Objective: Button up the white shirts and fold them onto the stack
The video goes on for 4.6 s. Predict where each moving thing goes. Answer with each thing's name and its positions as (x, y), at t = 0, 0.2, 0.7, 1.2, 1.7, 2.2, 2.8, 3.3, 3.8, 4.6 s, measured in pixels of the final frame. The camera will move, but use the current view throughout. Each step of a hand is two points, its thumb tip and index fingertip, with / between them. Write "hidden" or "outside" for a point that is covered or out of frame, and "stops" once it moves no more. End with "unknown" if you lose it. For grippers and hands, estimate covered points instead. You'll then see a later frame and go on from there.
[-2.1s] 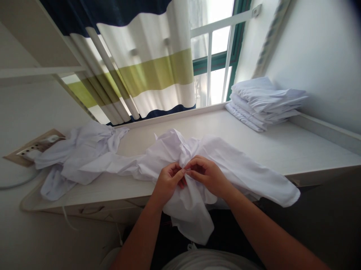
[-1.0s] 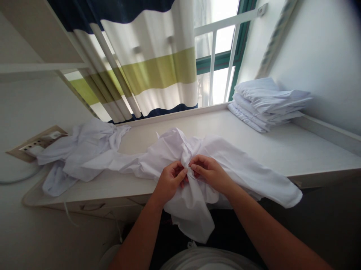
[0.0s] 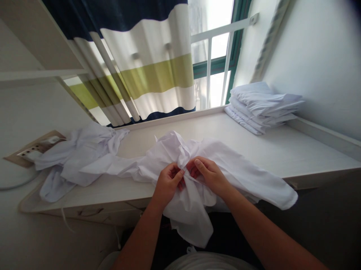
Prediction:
white button-up shirt: (192, 184) (190, 178) (186, 174) (187, 178) (184, 177) stops
left hand: (186, 171)/(184, 173) (176, 158)/(173, 162) (164, 134)/(158, 139) (174, 164)/(167, 163) (178, 157)/(177, 154) (175, 156)/(175, 154) (176, 157)/(175, 155) (176, 157)/(177, 157) (177, 157)/(177, 156) (178, 159)/(178, 162)
right hand: (194, 160)/(188, 169) (194, 166)/(192, 166) (184, 162)/(186, 159) (179, 160)/(180, 161) (184, 154)/(179, 154) (183, 158)/(177, 156) (183, 159)/(177, 157) (180, 159)/(176, 159) (182, 159)/(177, 156) (180, 160)/(179, 158)

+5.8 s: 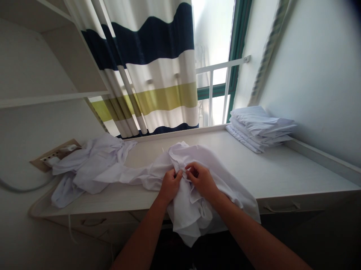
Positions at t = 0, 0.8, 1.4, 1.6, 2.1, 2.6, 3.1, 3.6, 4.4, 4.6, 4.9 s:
left hand: (184, 170)/(185, 174) (184, 171)/(186, 174) (185, 171)/(187, 174) (187, 173)/(188, 171) (187, 174)/(190, 170) (188, 176)/(189, 173) (187, 175)/(189, 168) (187, 174)/(190, 166) (188, 173)/(189, 170) stops

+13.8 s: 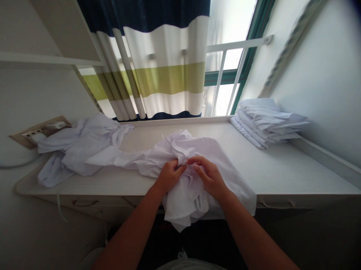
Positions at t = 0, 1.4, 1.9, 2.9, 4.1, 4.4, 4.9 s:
white button-up shirt: (191, 182) (192, 182) (192, 183) (193, 183) (193, 182) (186, 185) (188, 195)
left hand: (187, 166)/(188, 166) (188, 167)/(192, 165) (190, 170)/(194, 166) (188, 168)/(188, 172) (165, 174)/(164, 179) (159, 168)/(159, 154) (159, 178)/(159, 180)
right hand: (194, 166)/(189, 162) (194, 163)/(189, 161) (193, 167)/(191, 164) (194, 168)/(193, 166) (214, 166)/(213, 151) (217, 179)/(216, 179) (201, 152)/(199, 152)

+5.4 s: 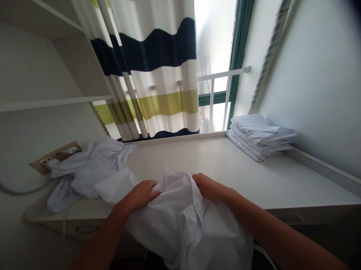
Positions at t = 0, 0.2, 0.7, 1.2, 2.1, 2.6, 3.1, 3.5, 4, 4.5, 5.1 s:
white button-up shirt: (189, 225) (184, 221) (183, 213) (188, 211) (182, 218) (176, 239) (157, 264) (160, 235) (173, 224) (187, 188) (186, 158)
left hand: (161, 191)/(158, 194) (161, 171)/(157, 172) (157, 156)/(155, 148) (155, 159)/(156, 148) (134, 135)/(131, 138) (117, 154)/(120, 154) (84, 160)/(89, 156) (72, 129)/(78, 125) (113, 116)/(107, 115) (160, 122)/(158, 120) (170, 113)/(167, 112)
right hand: (191, 191)/(189, 191) (186, 187)/(181, 176) (184, 177)/(177, 176) (197, 153)/(195, 160) (197, 130)/(193, 136) (183, 139)/(183, 143) (180, 117)/(179, 129) (170, 84)/(181, 92) (185, 81)/(195, 98) (193, 116)/(194, 120) (192, 110)/(195, 113)

